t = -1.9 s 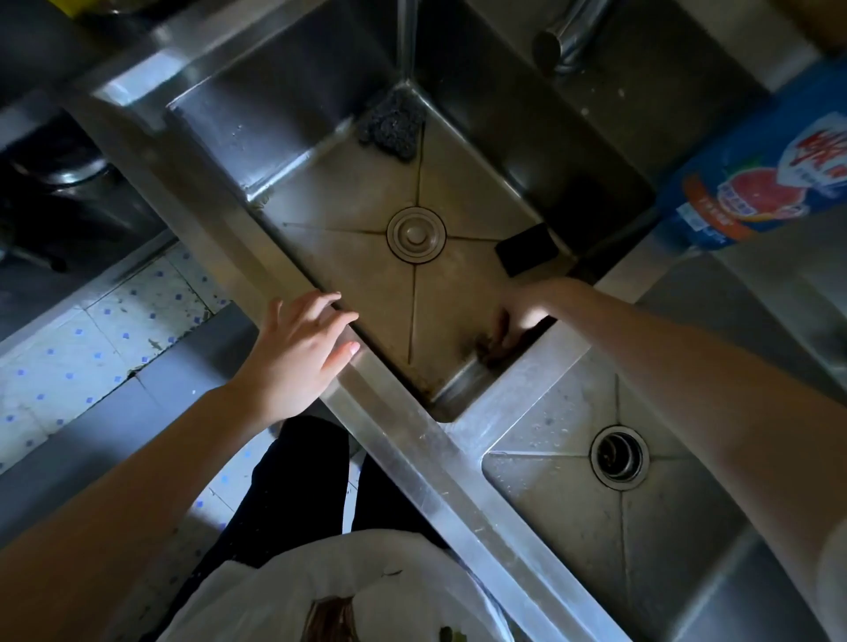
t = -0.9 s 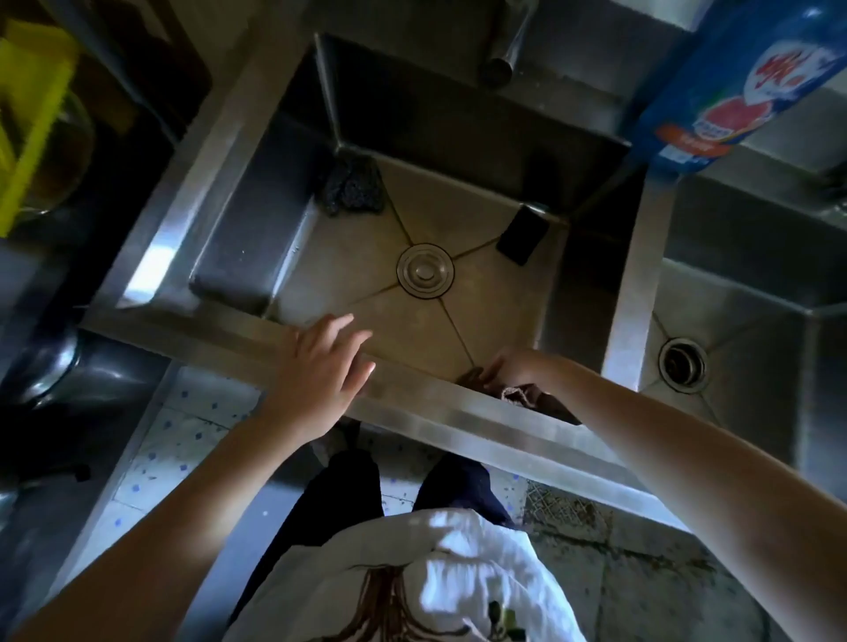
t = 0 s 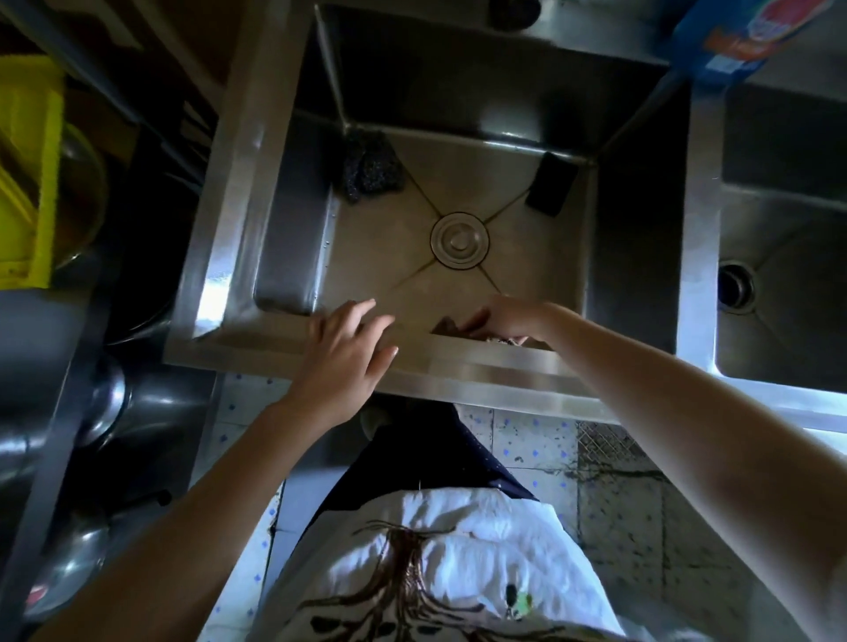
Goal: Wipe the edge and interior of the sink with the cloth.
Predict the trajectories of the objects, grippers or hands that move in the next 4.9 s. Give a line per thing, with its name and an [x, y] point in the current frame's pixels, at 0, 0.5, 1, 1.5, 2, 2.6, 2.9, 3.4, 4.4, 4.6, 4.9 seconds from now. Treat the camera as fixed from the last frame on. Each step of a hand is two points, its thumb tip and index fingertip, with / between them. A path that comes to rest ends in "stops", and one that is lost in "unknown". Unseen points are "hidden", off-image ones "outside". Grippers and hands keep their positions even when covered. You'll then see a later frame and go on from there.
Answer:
brown cleaning cloth: [466, 332] [520, 339] [469, 334] [551, 344] [394, 321] [531, 340] [452, 329] [312, 307] [320, 303] [298, 292] [305, 258]
left hand: [391, 348]/[385, 325] [402, 351]/[396, 330] [381, 345]/[380, 329] [383, 337]/[381, 335] [334, 331]/[332, 320] [357, 337]/[357, 325] [331, 336]/[331, 325] [251, 329]/[257, 319] [210, 260]/[218, 243] [213, 241]/[220, 221] [221, 224]/[229, 195]
right hand: [465, 334]/[468, 343] [514, 343]/[508, 357] [472, 335]/[472, 347] [560, 352]/[547, 354] [396, 328]/[388, 329] [541, 347]/[532, 352] [450, 334]/[444, 339] [308, 309]/[304, 308] [326, 295]/[320, 298] [309, 281]/[292, 284] [307, 265]/[303, 235]

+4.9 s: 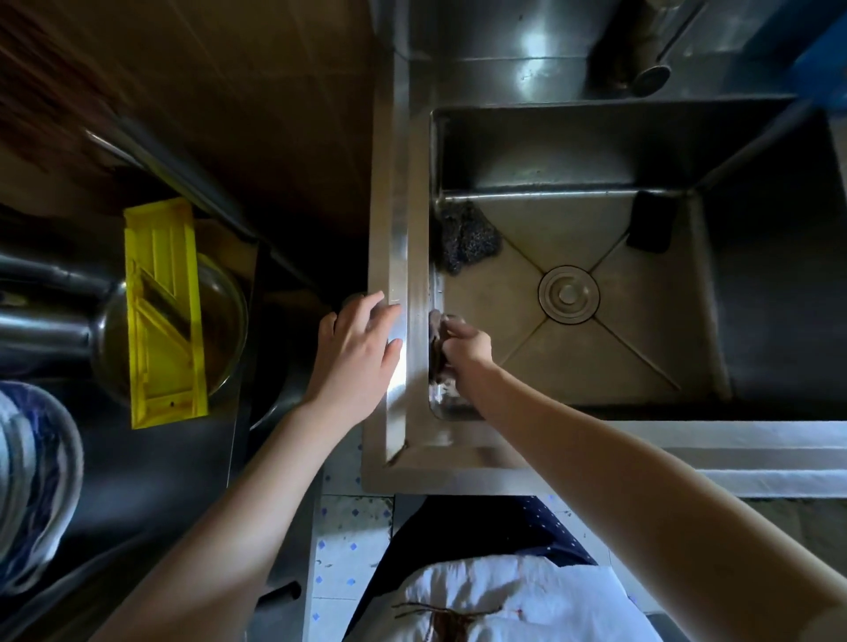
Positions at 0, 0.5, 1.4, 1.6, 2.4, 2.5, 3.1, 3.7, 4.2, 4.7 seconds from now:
brown cleaning cloth: [442, 347] [441, 257] [443, 228] [439, 332] [442, 223] [440, 264] [442, 211] [610, 146] [500, 155] [675, 136]
left hand: [391, 341]/[391, 311] [400, 303]/[397, 273] [408, 256]/[405, 223] [413, 249]/[407, 219] [399, 228]/[394, 200] [398, 229]/[393, 203] [426, 179]/[422, 153] [481, 123]/[478, 88] [465, 126]/[474, 94] [468, 128]/[474, 95]
right hand: [446, 354]/[435, 324] [439, 271]/[434, 253] [444, 242]/[433, 229] [442, 326]/[430, 328] [437, 226]/[435, 212] [439, 272]/[432, 262] [441, 219]/[444, 203] [619, 149]/[631, 144] [495, 153]/[505, 159] [689, 118]/[686, 131]

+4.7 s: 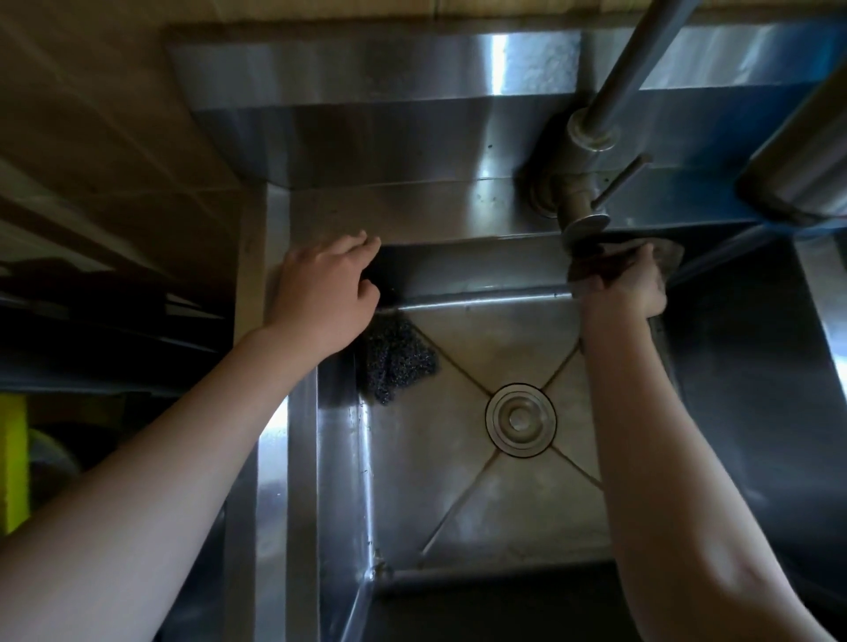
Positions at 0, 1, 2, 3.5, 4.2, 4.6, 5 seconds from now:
brown cleaning cloth: [622, 261] [551, 265] [618, 269] [500, 320] [489, 374] [504, 322] [484, 403]
left hand: [367, 276]/[375, 231] [385, 267]/[381, 221] [423, 278]/[430, 233] [415, 279]/[424, 245] [418, 280]/[429, 220] [420, 280]/[429, 220] [418, 296]/[432, 222]
right hand: [636, 246]/[634, 253] [578, 250]/[564, 248] [646, 255]/[639, 262] [504, 335]/[492, 317] [512, 409]/[487, 391] [514, 349]/[499, 314] [495, 424]/[477, 406]

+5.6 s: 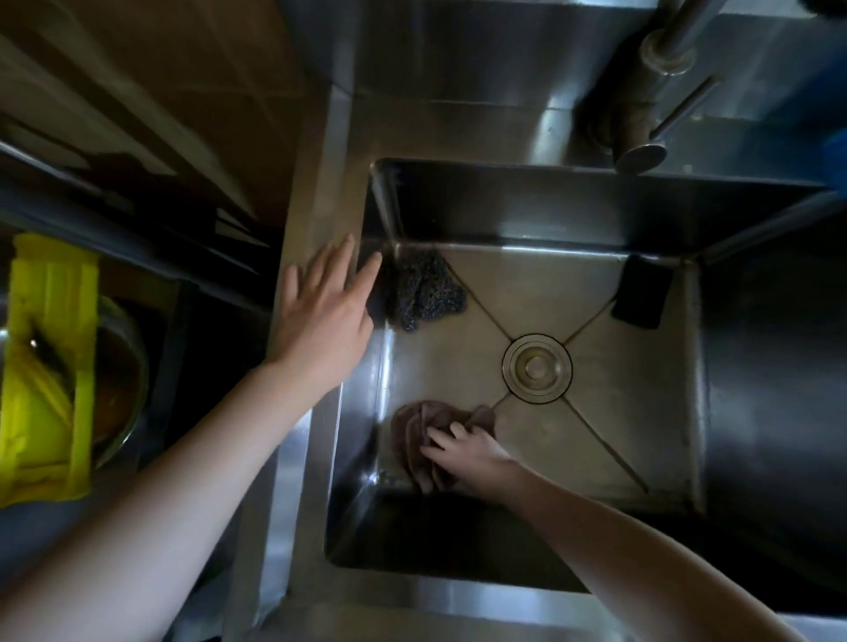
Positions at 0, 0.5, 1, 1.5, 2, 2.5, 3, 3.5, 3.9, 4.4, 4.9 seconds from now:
brown cleaning cloth: [434, 443] [402, 360] [399, 455] [403, 359] [394, 454] [449, 462] [474, 460] [426, 459] [544, 465] [533, 464] [564, 471]
left hand: [360, 308]/[371, 248] [321, 390]/[324, 334] [308, 431]/[307, 379] [291, 465]/[288, 416] [312, 506]/[306, 455] [334, 538]/[319, 485] [352, 589]/[320, 540] outside/[412, 602] outside/[458, 611] [528, 632]/[489, 587] [602, 621]/[557, 574]
right hand: [448, 463]/[424, 441] [414, 377]/[392, 350] [425, 475]/[396, 470] [417, 373]/[395, 353] [401, 479]/[381, 465] [467, 493]/[452, 488] [516, 482]/[481, 484] [455, 491]/[442, 481] [579, 503]/[566, 495] [565, 484]/[541, 480] [593, 487]/[576, 483]

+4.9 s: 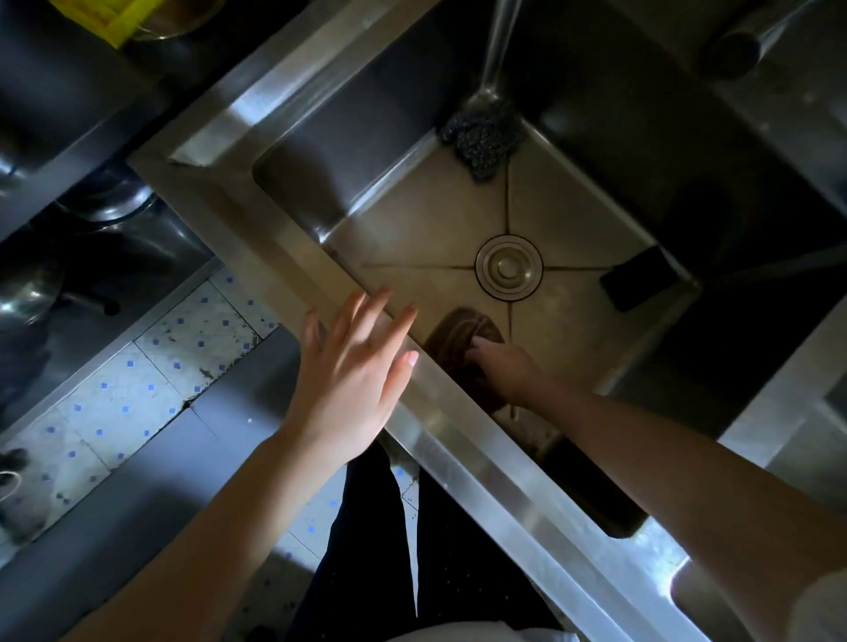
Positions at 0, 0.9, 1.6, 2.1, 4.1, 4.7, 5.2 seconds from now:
brown cleaning cloth: [464, 344] [445, 336] [352, 234] [381, 264] [626, 347] [558, 406] [595, 385]
left hand: [409, 349]/[403, 314] [399, 358]/[388, 322] [305, 279]/[299, 242] [316, 285]/[308, 248] [491, 416]/[473, 371] [485, 412]/[464, 368] [478, 405]/[457, 364]
right hand: [476, 369]/[465, 362] [448, 355]/[433, 350] [350, 261]/[339, 255] [387, 297]/[381, 292] [618, 373]/[626, 357] [580, 428]/[580, 406] [597, 405]/[589, 380]

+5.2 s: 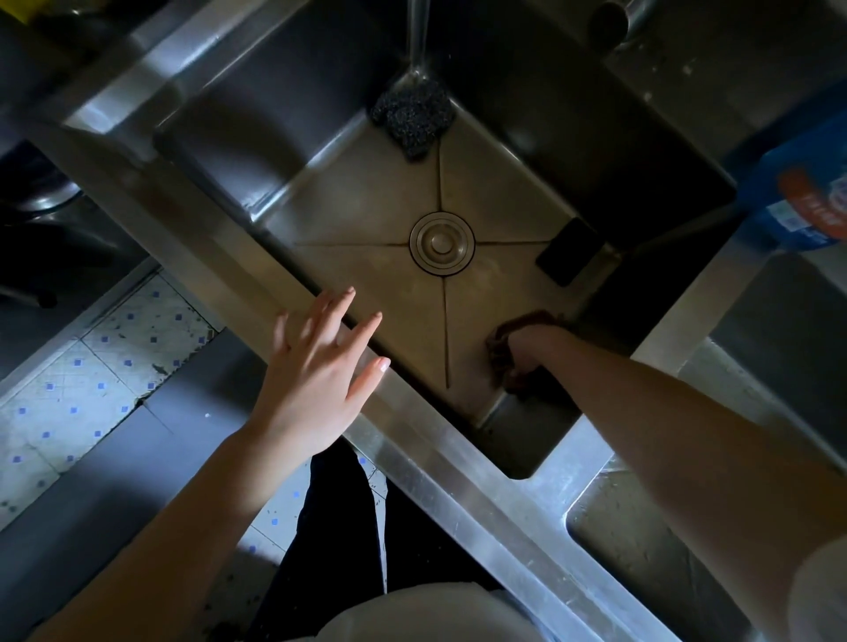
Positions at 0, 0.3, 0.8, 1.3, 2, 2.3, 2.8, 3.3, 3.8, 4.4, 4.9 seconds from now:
brown cleaning cloth: [516, 348] [474, 387] [526, 322] [486, 371] [444, 363] [406, 324] [362, 277] [319, 234] [319, 212] [415, 190] [459, 203]
left hand: [380, 359]/[368, 325] [374, 355]/[362, 323] [370, 354]/[359, 321] [370, 355]/[359, 321] [339, 336]/[329, 305] [310, 301]/[302, 274] [242, 224]/[244, 200] [202, 149]/[220, 134] [227, 106]/[242, 70] [301, 62]/[316, 22] [310, 53]/[321, 12]
right hand: [516, 366]/[512, 345] [472, 410]/[471, 397] [526, 328]/[538, 310] [480, 403]/[482, 375] [437, 380]/[448, 380] [401, 349]/[407, 350] [359, 301]/[358, 296] [312, 255]/[315, 252] [306, 243]/[307, 220] [416, 209]/[411, 193] [446, 224]/[448, 208]

